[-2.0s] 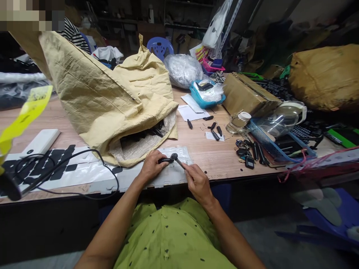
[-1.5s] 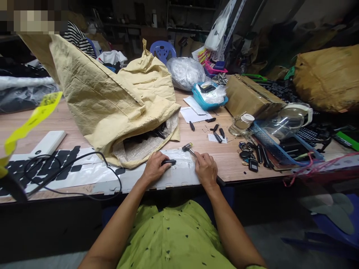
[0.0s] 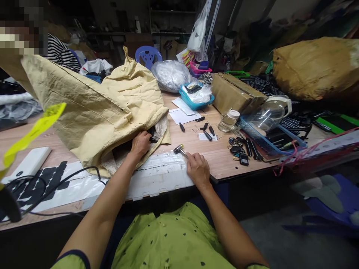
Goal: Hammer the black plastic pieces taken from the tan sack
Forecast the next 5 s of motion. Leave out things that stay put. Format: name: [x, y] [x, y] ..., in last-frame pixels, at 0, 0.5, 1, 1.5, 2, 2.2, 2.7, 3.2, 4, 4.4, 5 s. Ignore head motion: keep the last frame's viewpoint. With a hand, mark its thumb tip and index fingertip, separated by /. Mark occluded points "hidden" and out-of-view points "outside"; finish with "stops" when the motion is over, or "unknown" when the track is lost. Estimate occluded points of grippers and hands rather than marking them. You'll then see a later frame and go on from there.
small mallet with black handle: [187, 157] [188, 157] [186, 163] [175, 175] [185, 165] [191, 158] [192, 159] [191, 159] [190, 158] [190, 159] [180, 168]
black plastic piece: [152, 139] [164, 169] [165, 167] [163, 167] [166, 167] [165, 167] [172, 211] hidden hidden hidden hidden
black plastic piece: hidden hidden hidden hidden hidden hidden hidden hidden [144, 143] [162, 167] [162, 167]
left hand: [148, 141]/[152, 139] [163, 169]/[164, 167] [165, 170]/[164, 166] [165, 170]/[166, 168] [164, 169]/[165, 167] [164, 169]/[164, 167] [170, 212]/[172, 210] [165, 213]/[170, 207] [143, 145]/[146, 143] [163, 169]/[164, 166] [163, 169]/[164, 166]
right hand: [190, 160]/[185, 154] [191, 160]/[185, 154] [189, 165]/[181, 158] [179, 177]/[170, 169] [188, 168]/[181, 162] [194, 161]/[188, 156] [193, 162]/[188, 156] [192, 163]/[188, 156] [192, 162]/[187, 156] [193, 162]/[187, 156] [183, 171]/[175, 163]

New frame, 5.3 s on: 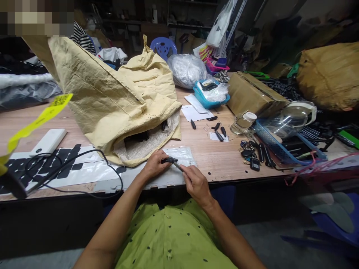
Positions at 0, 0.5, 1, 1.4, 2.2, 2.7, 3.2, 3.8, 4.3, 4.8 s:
small mallet with black handle: [183, 171] [192, 164] [199, 157] [199, 157] [199, 158] [199, 157] [195, 164] [183, 170] [192, 167] [197, 160]
black plastic piece: hidden hidden hidden hidden hidden [144, 141] [168, 161] [167, 160] [171, 161] [165, 160]
left hand: [170, 161]/[172, 162] [170, 162]/[172, 160] [170, 160]/[171, 160] [169, 197]/[170, 195] [135, 143]/[137, 139] [145, 145]/[147, 143] [169, 163]/[169, 160] [170, 161]/[172, 161] [170, 162]/[171, 160] [167, 160]/[166, 159]
right hand: [186, 172]/[177, 163] [194, 166]/[187, 159] [201, 160]/[196, 154] [201, 160]/[196, 154] [201, 160]/[196, 154] [200, 159]/[197, 155] [196, 165]/[190, 162] [185, 173]/[176, 164] [193, 169]/[186, 160] [205, 154]/[203, 144]

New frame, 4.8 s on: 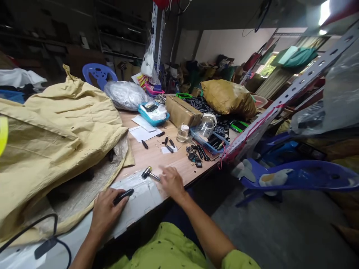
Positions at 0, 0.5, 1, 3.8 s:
small mallet with black handle: [159, 179] [162, 183] [164, 182] [164, 185]
black plastic piece: [124, 196] [124, 197] [130, 197] [131, 199]
left hand: [125, 195]/[125, 194] [126, 197]/[125, 195] [130, 196]/[131, 195] [132, 201]/[132, 199]
right hand: [163, 171]/[160, 162] [203, 116]/[212, 108] [168, 185]/[166, 174] [181, 131]/[182, 133]

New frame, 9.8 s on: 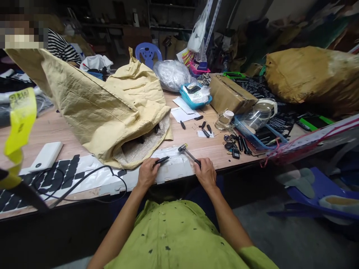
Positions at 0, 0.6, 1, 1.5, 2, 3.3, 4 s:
small mallet with black handle: [193, 158] [180, 171] [179, 174] [181, 171] [182, 172] [189, 155] [188, 155]
left hand: [157, 164]/[159, 160] [160, 167]/[163, 162] [161, 166]/[163, 163] [162, 166]/[164, 162] [164, 166]/[166, 162] [167, 176]/[167, 178] [141, 147]/[143, 144]
right hand: [196, 163]/[195, 161] [181, 180]/[176, 170] [181, 180]/[174, 170] [183, 178]/[176, 167] [185, 178]/[178, 168] [193, 161]/[188, 153] [192, 161]/[187, 153]

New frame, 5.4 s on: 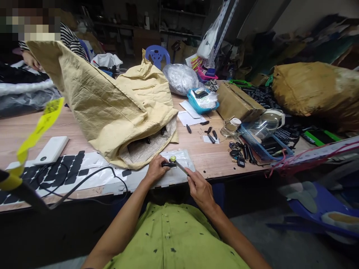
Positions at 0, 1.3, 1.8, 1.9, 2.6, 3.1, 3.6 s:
small mallet with black handle: [184, 170] [197, 154] [196, 154] [197, 154] [197, 153] [185, 170] [186, 170]
black plastic piece: hidden hidden [144, 137] [144, 136] [169, 162] stops
left hand: [167, 167]/[168, 165] [172, 200]/[172, 196] [148, 137]/[145, 139] [149, 138]/[146, 138] [167, 165]/[168, 162] stops
right hand: [190, 178]/[182, 168] [199, 158]/[195, 151] [198, 158]/[195, 151] [198, 158]/[194, 151] [200, 158]/[196, 151] [190, 176]/[183, 167] [191, 176]/[184, 167]

